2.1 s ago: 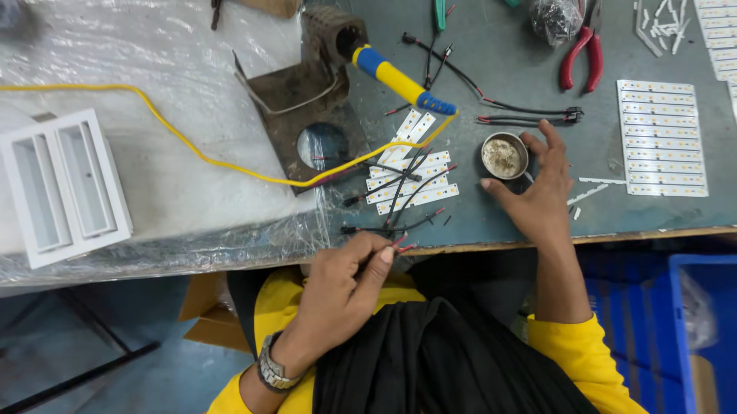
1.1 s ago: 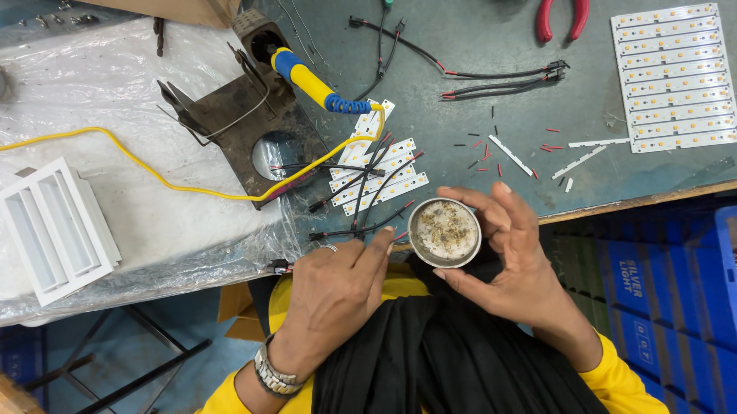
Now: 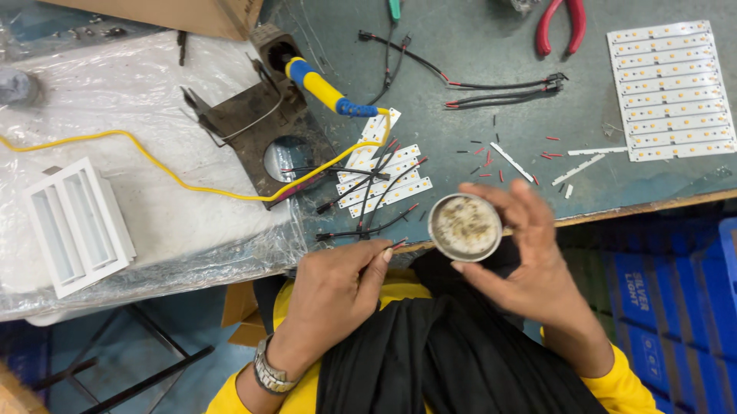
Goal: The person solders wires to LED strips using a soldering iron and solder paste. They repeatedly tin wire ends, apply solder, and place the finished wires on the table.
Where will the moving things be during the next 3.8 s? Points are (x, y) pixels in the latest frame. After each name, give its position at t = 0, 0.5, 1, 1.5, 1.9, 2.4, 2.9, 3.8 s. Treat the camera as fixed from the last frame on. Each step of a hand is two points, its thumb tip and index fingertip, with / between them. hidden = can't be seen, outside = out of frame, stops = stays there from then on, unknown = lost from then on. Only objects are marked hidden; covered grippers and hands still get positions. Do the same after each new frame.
round metal tin of solder paste: (465, 227) (493, 145) stops
yellow and blue soldering iron: (321, 89) (321, 89) (321, 89) (355, 57) (444, 80) (451, 105) (432, 86) (483, 130)
pair of black connector wires with red tips: (391, 246) (369, 232) (329, 234) (318, 240) (294, 243) (314, 231) (305, 236) (302, 228)
left hand: (386, 255)/(387, 245) (364, 241)/(371, 248) (325, 249)/(335, 257) (314, 252)/(326, 259) (295, 252)/(307, 258) (313, 243)/(325, 247) (308, 248)/(318, 250) (305, 237)/(315, 239)
right hand: (460, 264)/(519, 179) (504, 170)/(564, 98) (384, 149)/(390, 88) (380, 49)/(385, 11) (490, 48)/(485, 24) (468, 75)/(467, 66) (441, 56)/(444, 49) (557, 98)/(514, 97)

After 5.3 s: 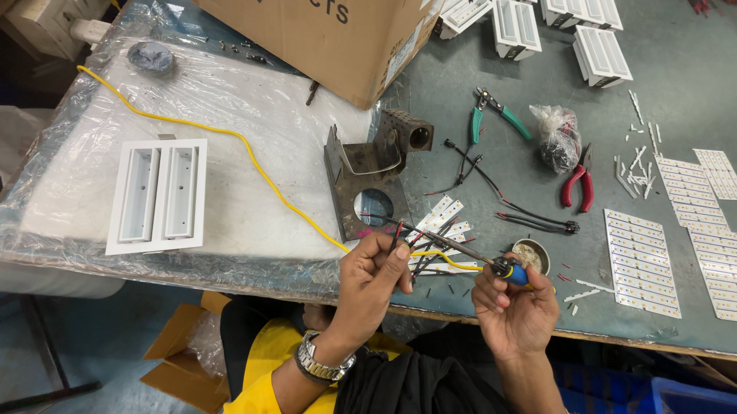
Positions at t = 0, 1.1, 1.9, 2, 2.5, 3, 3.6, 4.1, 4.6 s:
pair of black connector wires with red tips: (402, 241) (403, 242) (407, 240) (407, 240) (408, 242) (417, 253) stops
left hand: (402, 251)/(406, 259) (403, 252)/(405, 260) (403, 248)/(412, 258) (403, 248)/(412, 258) (403, 249)/(409, 261) (410, 259)/(432, 273) stops

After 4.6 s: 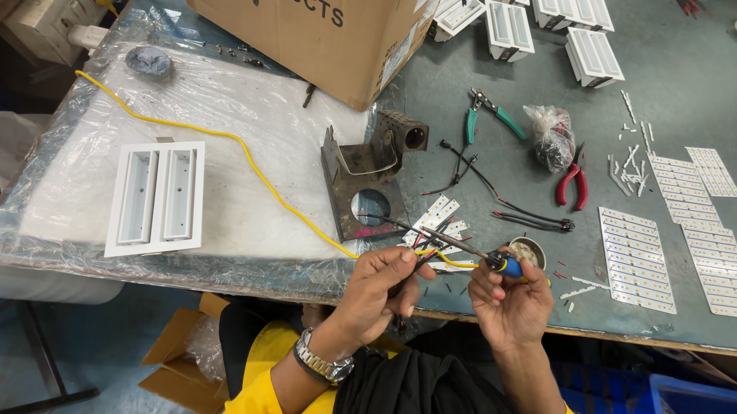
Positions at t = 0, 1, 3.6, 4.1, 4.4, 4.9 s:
yellow and blue soldering iron: (507, 266) (507, 265) (485, 323) (488, 333) (495, 337) (503, 341)
pair of black connector wires with red tips: (417, 255) (417, 253) (263, 144) stops
right hand: (528, 261)/(503, 254) (528, 260)/(503, 254) (495, 322)/(502, 292) (497, 336)/(509, 305) (499, 344)/(516, 312) (502, 343)/(517, 311)

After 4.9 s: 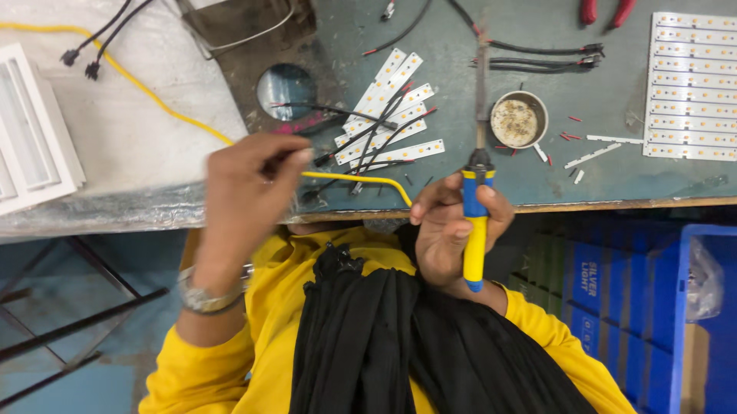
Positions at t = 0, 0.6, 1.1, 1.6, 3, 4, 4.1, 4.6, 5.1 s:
yellow and blue soldering iron: (476, 224) (469, 231) (473, 231) (421, 174) (354, 19) stops
bunch of black connector wires with red tips: (363, 124) (363, 124) (363, 124) hidden (373, 126) (208, 95) (208, 95) (199, 160) (319, 208)
left hand: (308, 153)/(305, 142) (395, 135)/(373, 113) (406, 138)/(386, 120) (370, 142)/(358, 115) (341, 114)/(345, 113) (253, 121)/(218, 58) (251, 128)/(211, 62) (211, 159)/(213, 148) (346, 182)/(341, 172)
right hand: (463, 232)/(485, 191) (466, 239)/(490, 195) (468, 235)/(489, 193) (411, 161)/(409, 121) (434, 125)/(422, 96) (417, 126)/(413, 114) (417, 120)/(412, 109) (469, 72)/(461, 74) (596, 172)/(596, 162)

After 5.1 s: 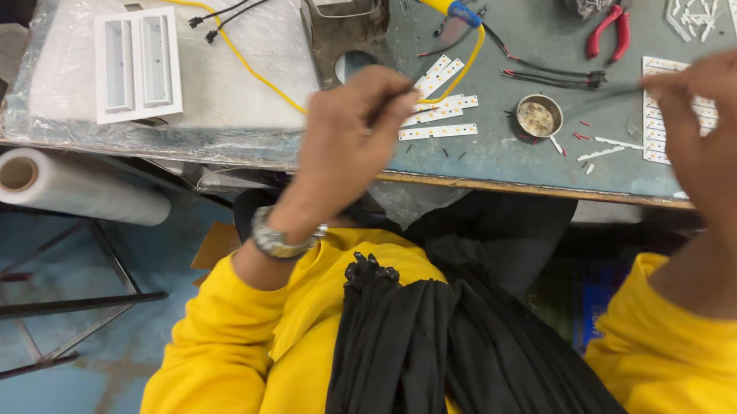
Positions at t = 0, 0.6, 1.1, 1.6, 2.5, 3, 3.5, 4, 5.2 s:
round metal tin of solder paste: (538, 116) (538, 116) (538, 116) (538, 116) (538, 116) (538, 116) (538, 116) (529, 115) (540, 155)
bunch of black connector wires with red tips: (397, 98) (495, 217) (484, 217) (484, 209) (520, 183) (528, 169) (522, 174) (463, 165) (470, 179)
left hand: (411, 103)/(407, 98) (479, 232)/(491, 222) (468, 231)/(478, 224) (469, 213)/(473, 210) (512, 191)/(515, 186) (516, 177)/(521, 185) (513, 179)/(515, 184) (459, 172)/(458, 178) (466, 186)/(446, 198)
right hand: (610, 130)/(611, 119) (504, 219)/(522, 191) (490, 213)/(481, 205) (487, 206)/(475, 204) (517, 184)/(510, 177) (539, 165)/(519, 165) (522, 177)/(514, 168) (494, 150)/(565, 86) (502, 192)/(593, 162)

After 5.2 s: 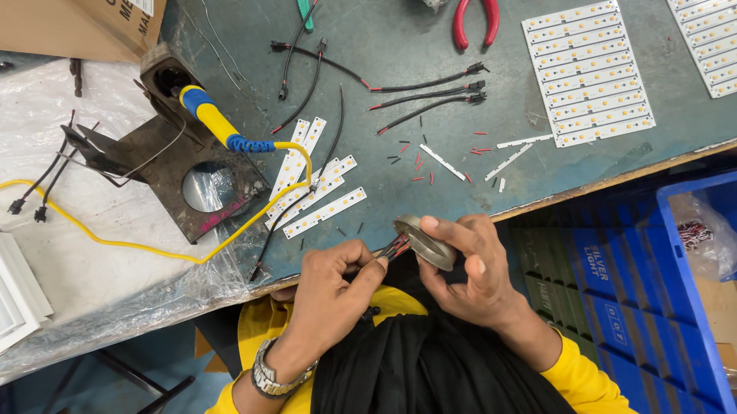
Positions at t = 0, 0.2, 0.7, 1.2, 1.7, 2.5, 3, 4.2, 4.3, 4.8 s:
round metal tin of solder paste: (425, 243) (425, 244) (427, 244) (428, 244) (438, 239) (437, 244) (436, 245) (443, 239) stops
right hand: (424, 247)/(475, 256) (424, 246)/(474, 260) (426, 247)/(479, 260) (427, 247)/(480, 258) (432, 243)/(494, 254) (432, 245)/(493, 262) (431, 249)/(485, 253) (431, 247)/(507, 246) stops

